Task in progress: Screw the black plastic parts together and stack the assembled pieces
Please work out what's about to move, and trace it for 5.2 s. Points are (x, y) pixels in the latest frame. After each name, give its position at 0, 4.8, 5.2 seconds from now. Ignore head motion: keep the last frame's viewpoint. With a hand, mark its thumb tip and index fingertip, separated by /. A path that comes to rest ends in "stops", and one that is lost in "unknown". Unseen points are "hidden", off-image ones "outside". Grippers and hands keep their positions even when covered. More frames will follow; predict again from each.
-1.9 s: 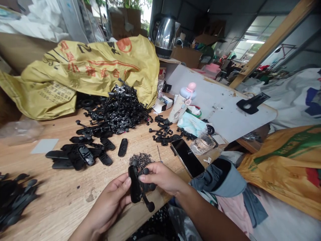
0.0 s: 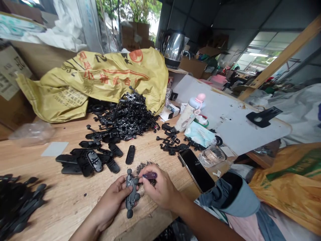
small purple-handled screwdriver: (147, 176) (176, 186) (176, 186)
left hand: (137, 186)/(137, 177) (98, 147)/(91, 134) (127, 168)/(131, 163)
right hand: (146, 180)/(142, 176) (140, 101)/(137, 100) (145, 160)/(137, 161)

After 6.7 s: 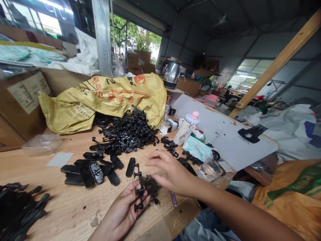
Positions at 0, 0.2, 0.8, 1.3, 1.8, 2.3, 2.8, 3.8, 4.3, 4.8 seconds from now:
black plastic oval base plate: (130, 167) (130, 167) (134, 160) (144, 182) (145, 185) (146, 187) (148, 188) (148, 196) (149, 200) (150, 203)
black plastic arm piece with round knobs: (140, 187) (149, 188) (164, 179) (160, 178) (153, 184) (153, 186) (157, 188) (160, 196) (159, 199) (159, 200)
left hand: (144, 191)/(139, 185) (151, 187)/(150, 186) (139, 167)/(137, 159) (142, 179)/(146, 175) (146, 187)/(150, 176) (147, 189)/(150, 178) (148, 189)/(151, 178) (147, 194)/(150, 183) (149, 196)/(152, 182) (148, 197)/(154, 185)
right hand: (152, 175)/(143, 168) (150, 183)/(156, 189) (160, 174)/(167, 177) (156, 172)/(157, 176) (150, 176)/(148, 183) (151, 178)/(151, 184) (153, 182)/(155, 185) (157, 189)/(155, 191) (155, 193)/(154, 195) (156, 194)/(156, 196)

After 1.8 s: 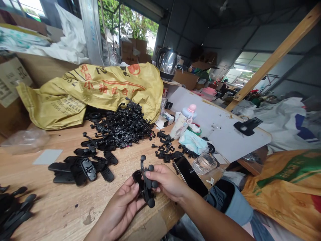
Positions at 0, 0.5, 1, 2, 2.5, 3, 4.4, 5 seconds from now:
black plastic oval base plate: (139, 182) (140, 184) (142, 185) (142, 194) (143, 198) (145, 200) (144, 196) (144, 197)
black plastic arm piece with round knobs: (147, 181) (148, 183) (151, 185) (155, 193) (154, 197) (154, 197) (152, 195) (147, 198)
left hand: (141, 184)/(144, 173) (142, 186)/(144, 175) (142, 186)/(145, 175) (142, 191)/(145, 180) (143, 193)/(147, 178) (143, 194)/(149, 181) (144, 191)/(149, 184) (143, 192)/(149, 184)
right hand: (145, 173)/(143, 180) (145, 175)/(146, 181) (148, 179)/(150, 182) (152, 187)/(150, 188) (149, 190)/(149, 192) (150, 191)/(150, 192) (148, 189)/(150, 192) (143, 198)/(152, 191)

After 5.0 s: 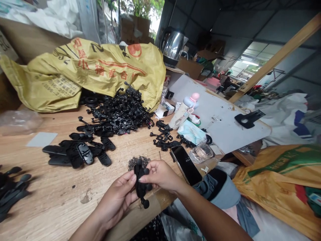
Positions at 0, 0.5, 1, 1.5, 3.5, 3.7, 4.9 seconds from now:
small purple-handled screwdriver: (160, 156) (160, 156) (176, 167) (138, 164) (165, 172) stops
black plastic oval base plate: (139, 181) (124, 182) (120, 183) (119, 184) hidden hidden hidden
black plastic arm piece with round knobs: (142, 182) (126, 181) (122, 183) (120, 183) hidden hidden hidden
left hand: (139, 176)/(145, 169) (133, 172)/(132, 173) (129, 176)/(126, 173) (128, 176)/(126, 173) (64, 142)/(59, 134) (91, 134)/(81, 125) (111, 133)/(110, 131)
right hand: (139, 182)/(148, 176) (155, 171)/(153, 169) (165, 167)/(165, 164) (134, 166)/(133, 164) (167, 173)/(158, 168) (167, 171)/(160, 168) (169, 170)/(162, 166)

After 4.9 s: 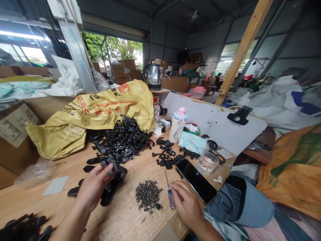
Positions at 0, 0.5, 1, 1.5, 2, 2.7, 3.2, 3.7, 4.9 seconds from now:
black plastic arm piece with round knobs: (113, 168) (132, 216) (132, 223) (137, 209) (140, 210) (140, 212) (139, 211) (126, 197) (127, 208)
left hand: (114, 165)/(113, 164) (134, 208)/(137, 199) (135, 217)/(137, 210) (140, 198)/(138, 193) (141, 200)/(140, 195) (141, 202)/(140, 195) (140, 201)/(139, 196) (127, 197)/(123, 186) (133, 202)/(126, 196)
right hand: (175, 191)/(167, 187) (153, 209)/(143, 206) (161, 182)/(156, 181) (158, 181)/(154, 180) (144, 199)/(142, 197) (148, 201)/(143, 204) (146, 199)/(140, 198) (147, 180)/(145, 181) (141, 205)/(133, 202)

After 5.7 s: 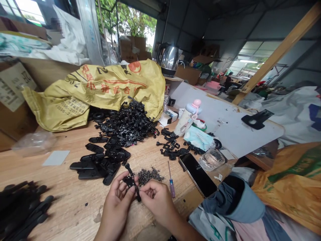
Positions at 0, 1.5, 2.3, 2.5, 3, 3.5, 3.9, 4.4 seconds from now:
black plastic arm piece with round knobs: (132, 181) (145, 173) (153, 179) (155, 175) (160, 176) (163, 174) (159, 165) (155, 161)
black plastic oval base plate: hidden hidden hidden hidden (110, 142) (113, 137) (138, 158) (147, 159)
left hand: (135, 185)/(128, 173) (149, 176)/(147, 174) (145, 172)/(146, 175) (144, 173)/(146, 176) (112, 142)/(114, 141) (118, 131)/(117, 133) (135, 155)/(138, 148) (148, 157)/(149, 151)
right hand: (143, 193)/(140, 196) (149, 167)/(149, 173) (149, 172)/(154, 178) (154, 167)/(159, 172) (159, 169)/(163, 173) (161, 167)/(165, 171) (159, 157)/(156, 162) (155, 154)/(154, 160)

